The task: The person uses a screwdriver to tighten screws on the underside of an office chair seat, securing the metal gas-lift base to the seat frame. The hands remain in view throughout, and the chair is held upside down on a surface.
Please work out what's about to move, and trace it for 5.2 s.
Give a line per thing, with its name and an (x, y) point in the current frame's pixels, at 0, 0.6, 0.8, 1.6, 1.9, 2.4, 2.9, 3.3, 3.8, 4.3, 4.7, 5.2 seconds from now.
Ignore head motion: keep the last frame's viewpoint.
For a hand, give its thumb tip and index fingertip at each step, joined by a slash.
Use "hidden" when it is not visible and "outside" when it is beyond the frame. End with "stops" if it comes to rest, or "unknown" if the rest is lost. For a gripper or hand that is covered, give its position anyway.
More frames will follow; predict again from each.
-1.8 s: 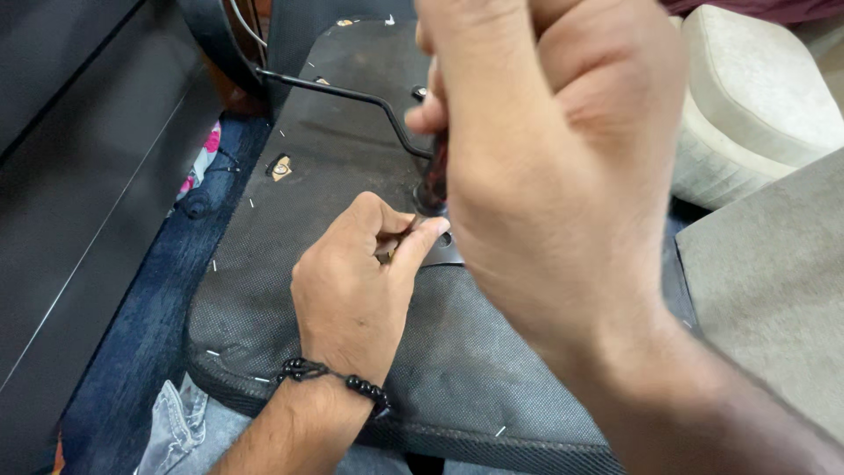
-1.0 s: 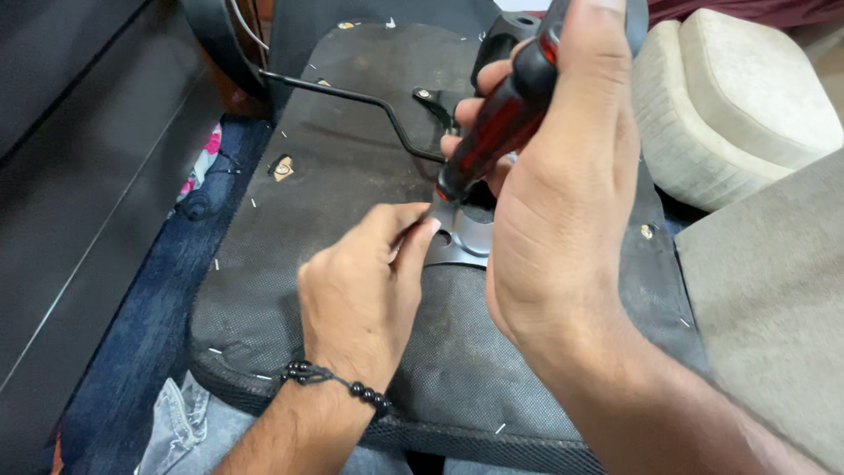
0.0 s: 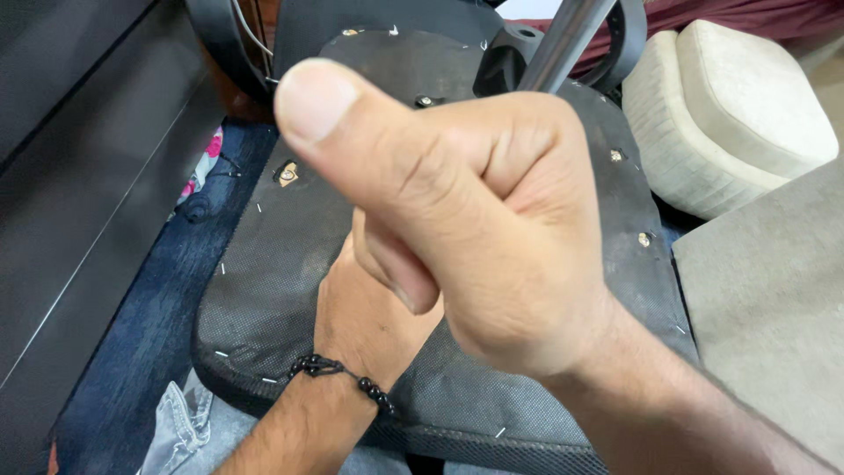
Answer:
red and black screwdriver: (453, 194) (451, 200) (449, 198) (452, 174) (476, 152) (477, 168) (498, 159) (458, 136) (402, 162) (469, 160) (451, 129) (467, 135)
left hand: (466, 252)/(410, 203) (435, 234)/(431, 190) (434, 224)/(430, 199) (442, 228)/(430, 224) (441, 215)/(435, 201) (452, 220)/(427, 222) (441, 238)/(418, 253) (445, 223)/(436, 222) (436, 218)/(428, 225) (440, 219)/(433, 222) (439, 216)/(432, 213) (440, 217)/(433, 220)
right hand: (372, 114)/(415, 284) outside/(491, 132) (514, 1)/(489, 123) (509, 41)/(494, 157) (570, 4)/(509, 73) (550, 10)/(516, 81) outside/(479, 120) outside/(459, 43) (374, 83)/(381, 77) (483, 15)/(461, 89) (579, 11)/(480, 79) outside/(506, 77)

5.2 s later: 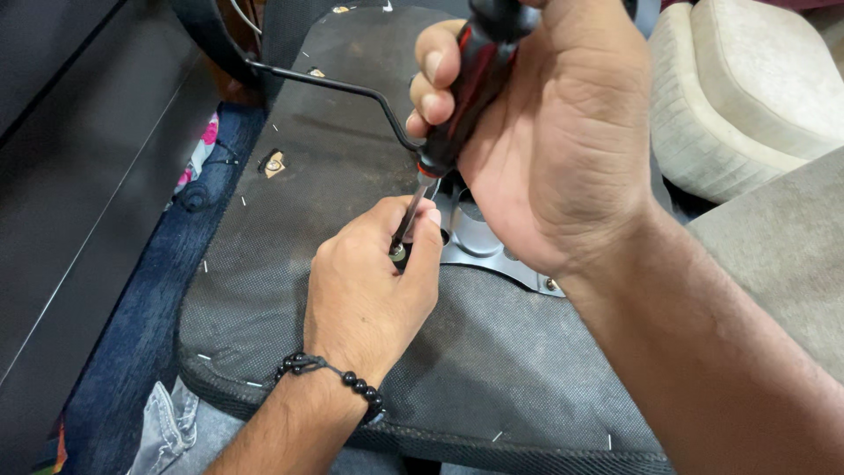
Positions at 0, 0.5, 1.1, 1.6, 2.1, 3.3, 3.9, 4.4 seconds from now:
red and black screwdriver: (455, 121) (417, 131) (455, 138) (494, 137) (452, 120) (447, 181) (422, 133) (405, 130)
left hand: (430, 209)/(424, 212) (426, 218)/(422, 214) (434, 211)/(412, 238) (428, 234)/(417, 229) (422, 206)/(412, 197) (425, 214)/(419, 210) (422, 205)/(419, 211) (417, 206)/(415, 211)
right hand: outside/(493, 56) (437, 2)/(423, 15) outside/(446, 87) outside/(479, 157) outside/(472, 7) outside/(441, 93) (396, 8)/(403, 30) outside/(398, 26)

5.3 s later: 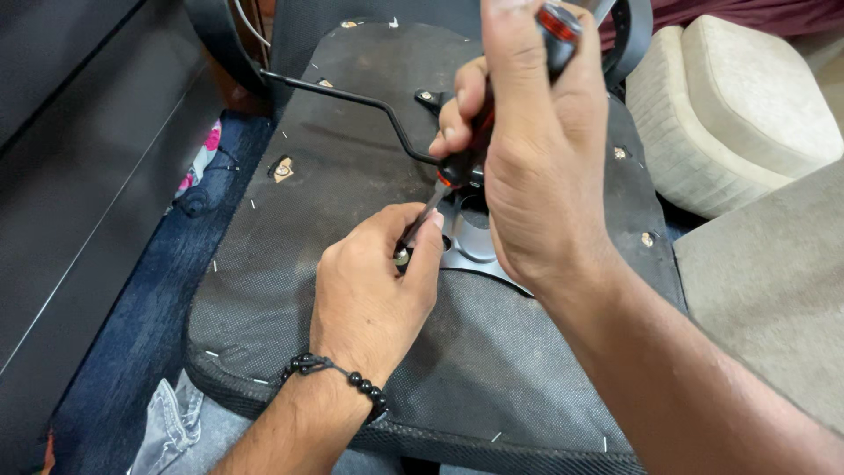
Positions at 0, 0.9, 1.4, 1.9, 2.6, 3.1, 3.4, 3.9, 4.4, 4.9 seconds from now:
red and black screwdriver: (471, 145) (452, 142) (471, 151) (465, 120) (459, 148) (488, 126) (466, 146) (468, 161) (459, 160) (452, 126)
right hand: outside/(490, 44) (465, 21)/(457, 58) (463, 35)/(494, 41) (410, 130)/(446, 72) (438, 82)/(487, 75) (411, 123)/(419, 123) (492, 95)/(477, 17) (432, 67)/(468, 86) (423, 109)/(455, 88) (431, 153)/(426, 99)

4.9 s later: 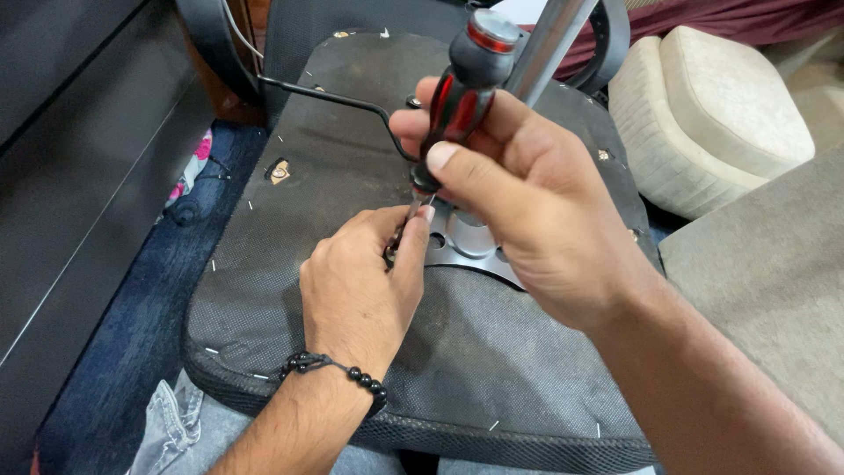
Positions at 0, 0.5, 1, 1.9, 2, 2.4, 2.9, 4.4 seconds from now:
red and black screwdriver: (448, 125) (470, 140) (453, 130) (478, 134) (468, 129) (495, 143) (473, 146) (447, 143)
left hand: (423, 215)/(416, 216) (425, 220)/(418, 213) (422, 220)/(419, 209) (426, 228)/(411, 219) (423, 228)/(409, 225) (421, 234)/(417, 219) (421, 230)/(415, 222) (420, 226)/(411, 224)
right hand: (433, 146)/(425, 99) (443, 171)/(436, 129) (428, 163)/(425, 145) (454, 159)/(445, 133) (433, 170)/(433, 148) (490, 165)/(470, 126) (470, 171)/(456, 142) (426, 178)/(427, 151)

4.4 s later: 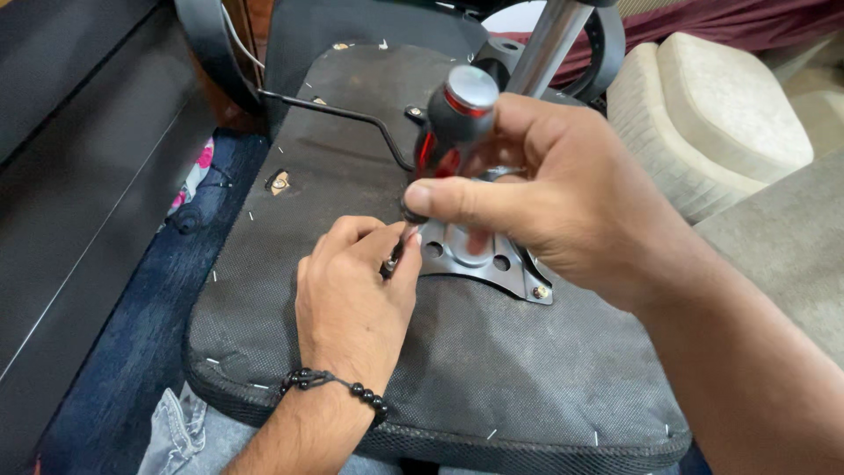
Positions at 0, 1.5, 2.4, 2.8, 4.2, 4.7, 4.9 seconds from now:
red and black screwdriver: (439, 158) (456, 146) (476, 155) (454, 148) (439, 148) (451, 159) (440, 180)
left hand: (415, 239)/(406, 237) (419, 247)/(410, 238) (424, 236)/(412, 232) (420, 233)/(412, 235) (418, 238)/(413, 226) (420, 229)/(414, 219) (417, 233)/(411, 229)
right hand: (417, 198)/(418, 169) (427, 170)/(442, 157) (449, 167)/(463, 166) (440, 177)/(442, 149) (438, 184)/(430, 164) (427, 154)/(433, 136) (399, 142)/(447, 125)

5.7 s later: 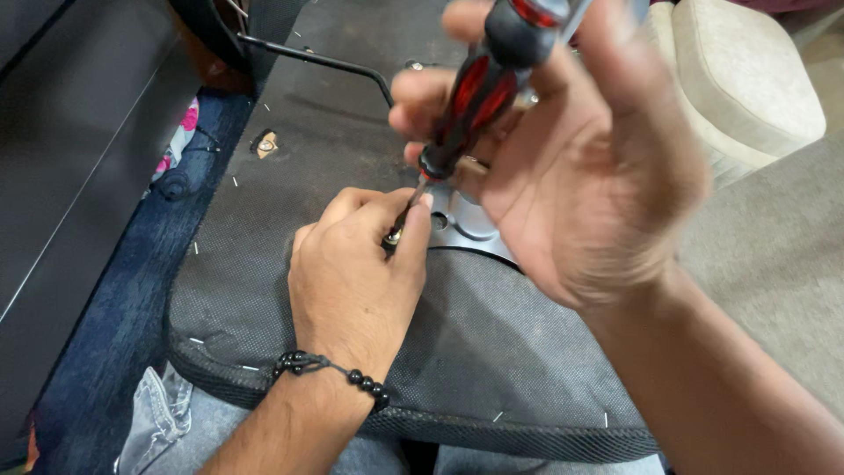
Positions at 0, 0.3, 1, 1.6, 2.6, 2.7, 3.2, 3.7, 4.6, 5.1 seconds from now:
red and black screwdriver: (464, 119) (478, 124) (476, 131) (476, 127) (449, 114) (423, 110) (440, 178) (419, 120) (443, 110) (413, 140)
left hand: (424, 203)/(414, 199) (422, 209)/(412, 205) (419, 211)/(408, 204) (423, 211)/(411, 203) (422, 211)/(412, 203) (423, 216)/(408, 213) (430, 223)/(399, 228) (419, 202)/(424, 179) (442, 207)/(412, 181) (431, 209)/(420, 193)
right hand: (611, 51)/(460, 45) outside outside/(533, 47) outside/(552, 24) outside/(439, 81) outside/(392, 41) (346, 9)/(394, 96) outside/(384, 4) outside/(480, 11) (423, 18)/(415, 37)

